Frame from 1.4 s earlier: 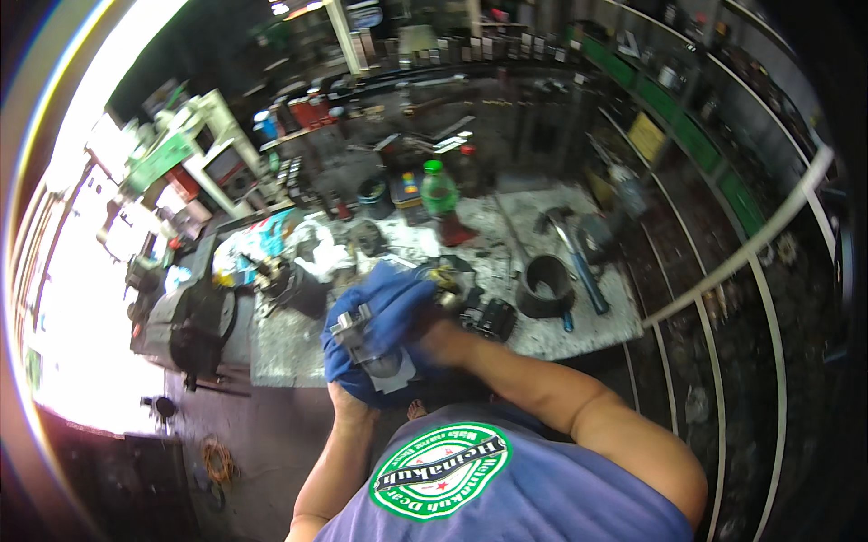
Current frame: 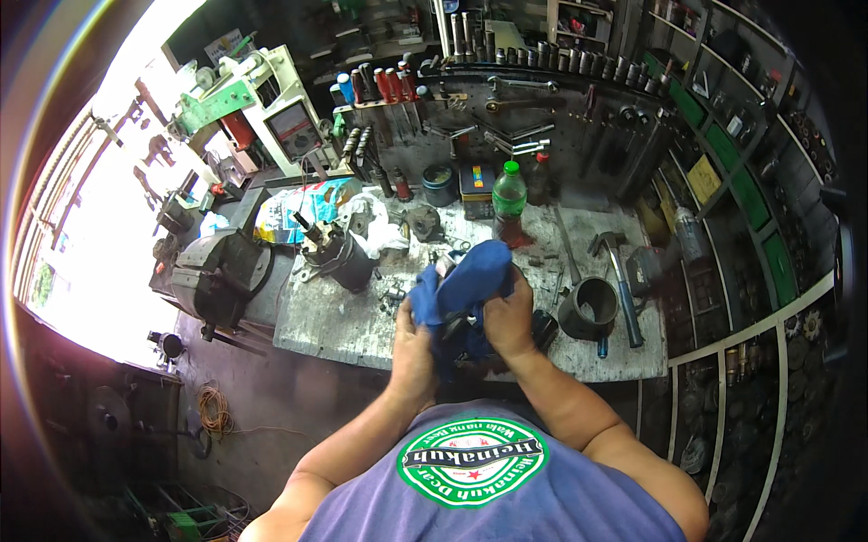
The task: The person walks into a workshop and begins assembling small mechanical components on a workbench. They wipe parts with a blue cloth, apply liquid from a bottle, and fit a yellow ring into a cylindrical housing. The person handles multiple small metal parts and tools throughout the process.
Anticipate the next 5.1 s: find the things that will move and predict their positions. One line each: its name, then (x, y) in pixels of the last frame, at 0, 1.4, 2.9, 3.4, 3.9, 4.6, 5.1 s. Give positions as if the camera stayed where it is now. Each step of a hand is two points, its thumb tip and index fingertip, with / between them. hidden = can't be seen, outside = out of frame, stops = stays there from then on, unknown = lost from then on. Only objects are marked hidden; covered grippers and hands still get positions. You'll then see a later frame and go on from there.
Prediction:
blue cloth: (461, 291) (479, 292) (458, 276) (422, 347) (394, 341) (268, 372) (261, 374)
silver aluminium housing: (445, 268) (433, 314) (427, 347) (384, 330) (568, 305) (600, 300) (607, 298)
left hand: (437, 307)/(427, 284) (405, 305)/(404, 295) (397, 316)/(432, 315) (365, 338)/(361, 309) (368, 310)/(360, 294) (237, 328)/(225, 322) (232, 347)/(224, 344)
right hand: (478, 283)/(481, 266) (512, 280)/(463, 281) (453, 280)/(439, 283) (466, 317)/(446, 296) (565, 335)/(574, 272) (624, 313)/(603, 269) (540, 307)/(535, 258)

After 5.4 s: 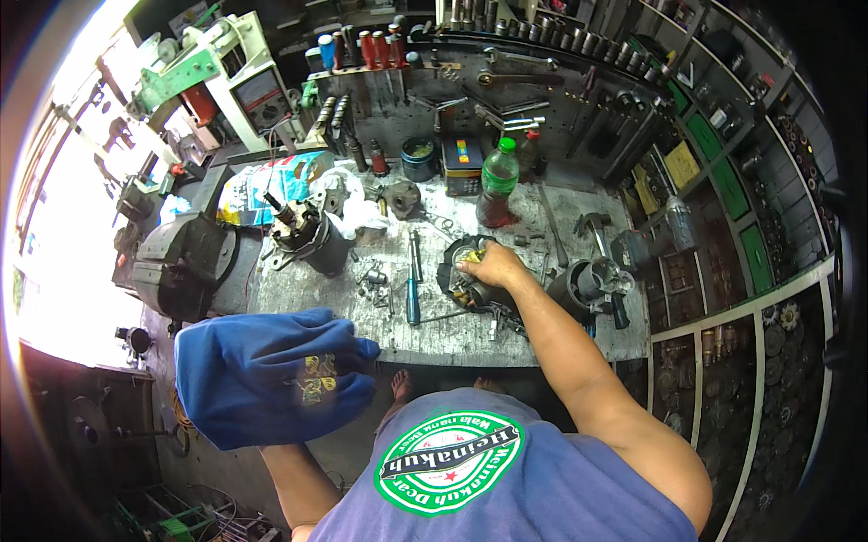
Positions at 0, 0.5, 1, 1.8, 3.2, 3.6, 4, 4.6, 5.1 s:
blue cloth: (271, 377) (352, 349) (398, 326) (389, 373) (171, 435) (149, 412) (123, 369) (124, 337) (132, 342)
gear assembly with yellow ring: (471, 257) (467, 253) (389, 301) hidden (197, 453) (165, 419) (143, 378) (125, 329) (131, 335)
left hand: (239, 362)/(234, 358) (397, 343)/(388, 339) (349, 300)/(382, 276) (371, 357)/(388, 333) (206, 451)/(196, 445) (171, 416)/(157, 403) (120, 363)/(128, 353) (125, 330)/(134, 323) (136, 350)/(144, 336)
right hand: (459, 267)/(487, 245) (454, 272)/(447, 212) (438, 350)/(426, 330) (419, 353)/(393, 352) (146, 402)/(156, 429) (136, 404)/(141, 405) (122, 368)/(116, 356) (125, 342)/(120, 317) (137, 354)/(129, 323)

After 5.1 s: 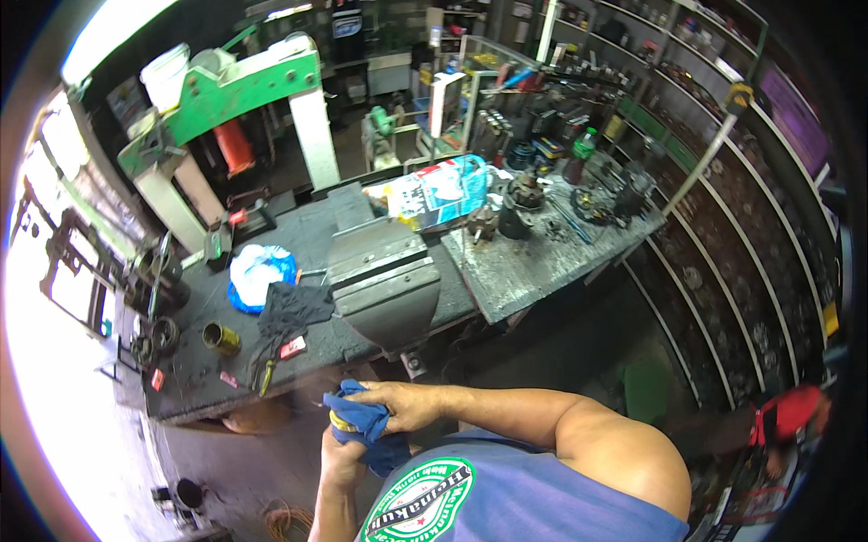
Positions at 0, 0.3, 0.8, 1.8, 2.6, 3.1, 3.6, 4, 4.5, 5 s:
blue cloth: (366, 423) (409, 425) (541, 369) (530, 265) (548, 257) stops
gear assembly with yellow ring: (343, 423) (386, 421) (533, 366) (649, 232) (606, 220) (593, 215) (576, 232) (592, 195) (602, 185) (604, 183)
plastic bottle with green cap: (580, 153) (580, 153) (580, 153) (580, 153) (580, 153) (579, 152) (592, 159) (617, 169) (624, 160) (628, 157)
left hand: (371, 434)/(366, 409) (414, 437)/(414, 420) (546, 389)/(537, 365) (505, 261)/(487, 242) (609, 235)/(591, 213) (598, 222)/(586, 203) (589, 241)/(570, 225) (605, 208)/(584, 186) (618, 196)/(594, 175) (619, 195)/(597, 174)
right hand: (374, 439)/(333, 404) (409, 438)/(382, 407) (560, 374)/(543, 332) (644, 243)/(648, 211) (620, 224)/(599, 202) (568, 169)/(583, 145) (586, 176)/(585, 148) (617, 179)/(605, 160) (623, 164)/(612, 151) (624, 158)/(614, 147)

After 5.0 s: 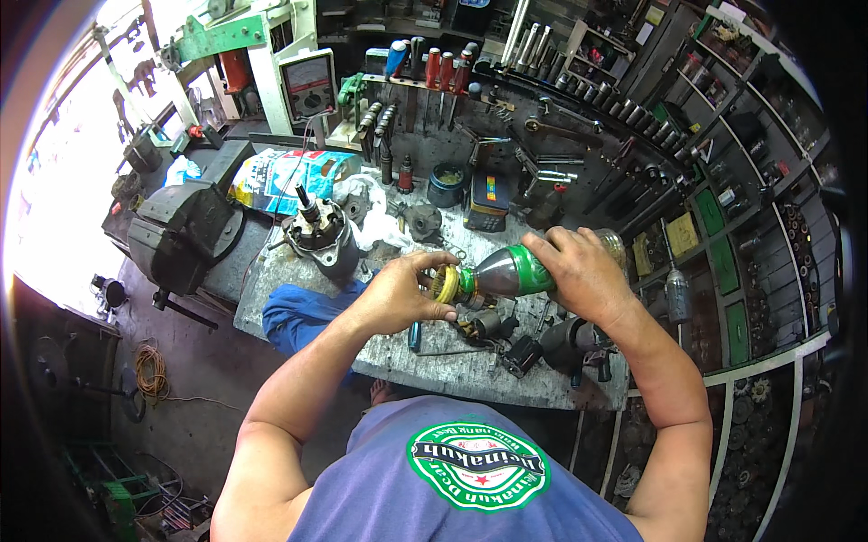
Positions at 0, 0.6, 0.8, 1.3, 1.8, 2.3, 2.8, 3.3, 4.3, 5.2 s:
gear assembly with yellow ring: (448, 285) (433, 266) (409, 274) (420, 294) (467, 309) (398, 314) (326, 326) (338, 307) (422, 297) (365, 317)
plastic bottle with green cap: (526, 268) (527, 247) (547, 230) (532, 232) stops
left hand: (455, 320)/(455, 263) (434, 298)/(433, 242) (414, 303)/(406, 253) (426, 322)/(419, 269) (471, 338)/(466, 292) (405, 336)/(392, 296) (330, 352)/(312, 315) (345, 329)/(324, 294) (429, 320)/(405, 275) (370, 338)/(350, 303)
right hand: (556, 272)/(529, 237) (520, 279)/(532, 225) (521, 241)/(553, 215) (494, 288)/(514, 262) (491, 330)/(488, 308) (435, 306)/(435, 277) (461, 208)/(463, 194) (429, 231)/(423, 195) (468, 347)/(468, 293) (480, 288)/(474, 264)

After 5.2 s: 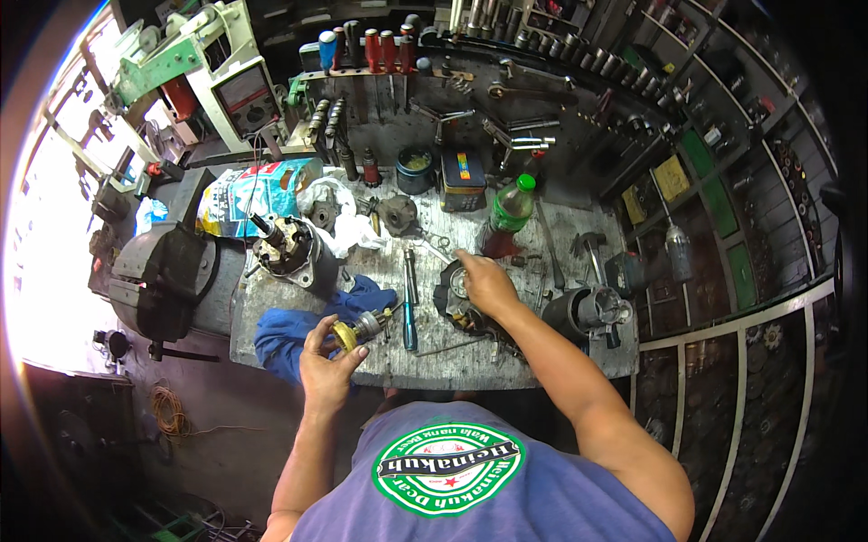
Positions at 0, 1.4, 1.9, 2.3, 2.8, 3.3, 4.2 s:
gear assembly with yellow ring: (354, 331) (359, 324) (342, 334) (336, 330) (408, 308) (558, 325) (606, 300)
yellow plastic fork lever: hidden (450, 261) (430, 194) (420, 158) (483, 270) (596, 320) (609, 306)
left hand: (364, 351)/(336, 319) (370, 344)/(343, 313) (352, 356)/(324, 324) (344, 352)/(318, 319) (410, 338)/(399, 288) (561, 352)/(559, 301) (602, 321)/(612, 283)
right hand: (470, 274)/(459, 250) (467, 255)/(465, 245) (423, 155)/(426, 158) (419, 151)/(424, 149) (507, 260)/(504, 245) (601, 311)/(602, 296) (609, 310)/(615, 294)

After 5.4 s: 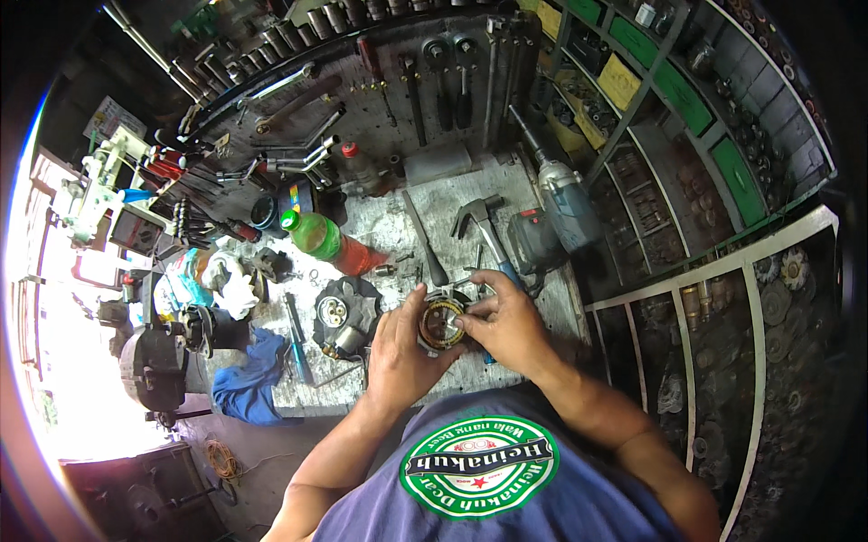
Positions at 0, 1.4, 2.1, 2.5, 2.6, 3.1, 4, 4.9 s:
silver aluminium housing: (445, 301) (445, 301) (445, 301) (445, 301) (445, 301) (445, 301) (445, 301) (456, 320)
left hand: (458, 350)/(417, 284) (447, 358)/(430, 312) (450, 347)/(437, 299) (448, 348)/(433, 301) (449, 345)/(432, 305) (448, 342)/(440, 316) (414, 329)/(411, 315) (451, 352)/(421, 302)
right hand: (455, 321)/(472, 281) (461, 332)/(481, 292) (459, 320)/(477, 273) (473, 320)/(485, 270) (481, 326)/(489, 272) (469, 346)/(465, 277) (455, 319)/(461, 262) (481, 312)/(479, 279)

